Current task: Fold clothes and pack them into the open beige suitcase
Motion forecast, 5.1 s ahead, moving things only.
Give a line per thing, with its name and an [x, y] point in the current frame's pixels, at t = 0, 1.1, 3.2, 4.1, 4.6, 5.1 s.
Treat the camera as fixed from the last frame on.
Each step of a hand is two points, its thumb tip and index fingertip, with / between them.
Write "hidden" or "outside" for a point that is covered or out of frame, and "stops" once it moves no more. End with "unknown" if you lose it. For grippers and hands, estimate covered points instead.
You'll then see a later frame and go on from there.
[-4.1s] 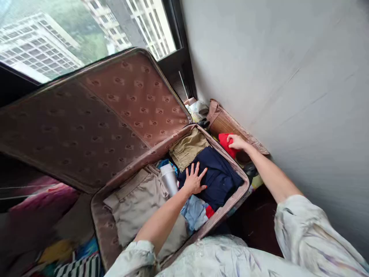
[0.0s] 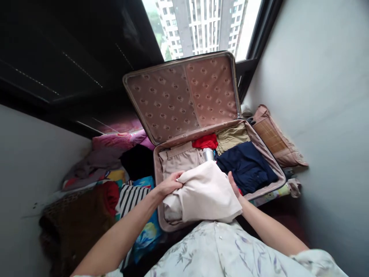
cream folded garment: [205, 192] [255, 161] [235, 149] stops
black folded garment: [137, 162] [137, 162] [137, 161] [123, 165] [103, 173] [191, 190]
left hand: [184, 187]/[189, 181] [231, 157]/[230, 152] [137, 161]/[135, 163] unknown
right hand: [226, 175]/[212, 181] [271, 165]/[266, 154] [194, 181]/[190, 172] [195, 180]/[191, 171] [177, 186]/[177, 170] [212, 180]/[210, 171]

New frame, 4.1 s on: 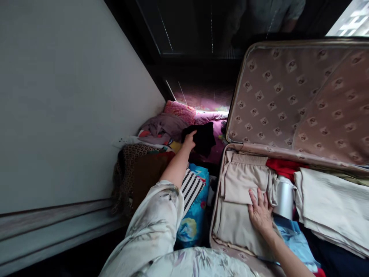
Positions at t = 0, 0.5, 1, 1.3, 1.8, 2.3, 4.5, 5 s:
black folded garment: [209, 153] [224, 168] outside outside [320, 269] [314, 260] [292, 263] [292, 263]
mustard folded garment: [149, 173] [149, 173] [149, 173] [149, 173] [149, 173] [149, 173] [154, 206] [231, 225]
right hand: [251, 204]/[251, 190] [254, 216]/[249, 188] [332, 261]/[317, 234] [321, 252]/[320, 243] [341, 264]/[329, 243] [340, 274]/[333, 237] [214, 243]/[206, 219] [259, 217]/[258, 202]

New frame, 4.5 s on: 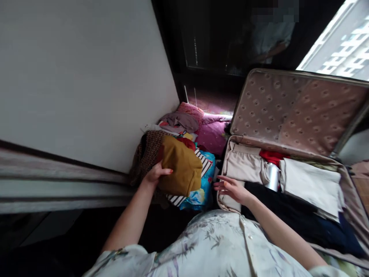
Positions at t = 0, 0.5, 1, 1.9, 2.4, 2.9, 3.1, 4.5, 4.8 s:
mustard folded garment: [180, 165] [233, 181] [252, 157] stops
dark red folded garment: [186, 143] [186, 143] [186, 143] [186, 143] [175, 152] [172, 157] [174, 157] [255, 188] [244, 187]
left hand: [173, 172]/[178, 160] [217, 179]/[227, 172] [241, 149]/[244, 141] [217, 170]/[215, 158] [172, 164]/[174, 159] [178, 173]/[179, 164] [171, 167]/[170, 160] [243, 183]/[246, 182] [235, 187]/[229, 171]
right hand: [225, 183]/[216, 179] [253, 176]/[252, 170] unknown

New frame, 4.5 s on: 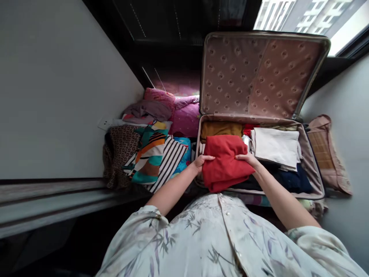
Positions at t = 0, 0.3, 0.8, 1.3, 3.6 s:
dark red folded garment: [226, 162] [220, 163] [218, 162] stops
teal and orange patterned garment: [148, 154] [148, 154] [148, 154] [148, 154] [285, 170]
left hand: [213, 160]/[217, 158] [210, 164]/[203, 151] [210, 180]/[211, 157] [211, 179]/[210, 161] [263, 181]/[273, 181]
right hand: [233, 157]/[232, 150] [225, 162]/[224, 156] [220, 173]/[214, 154] [223, 171]/[217, 158] [298, 179]/[299, 176]

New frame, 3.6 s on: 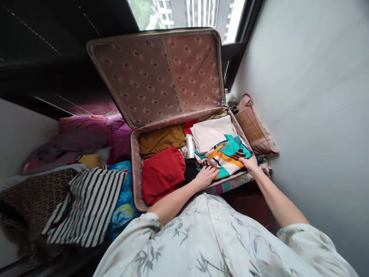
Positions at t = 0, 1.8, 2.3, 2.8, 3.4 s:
teal and orange patterned garment: [226, 156] [215, 173] stops
black and white striped shirt: [89, 204] [76, 211] [67, 211] [97, 146] [217, 147]
left hand: [213, 174]/[222, 169] [91, 240]/[93, 225] [78, 240]/[83, 228] [48, 188]/[56, 172] [208, 172]/[212, 168]

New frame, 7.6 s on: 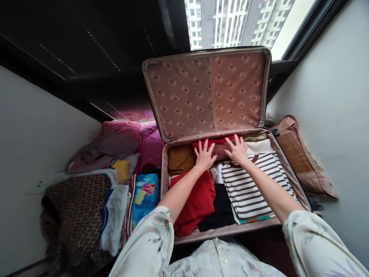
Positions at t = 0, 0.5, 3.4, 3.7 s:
red and brown sweater: [219, 148] [217, 149] [215, 155] [215, 155]
white garment with blue stripe: [114, 218] [114, 218] [113, 239] [168, 207]
left hand: [214, 157]/[211, 145] [214, 163]/[213, 150] [92, 260]/[94, 248] [149, 212]/[144, 201]

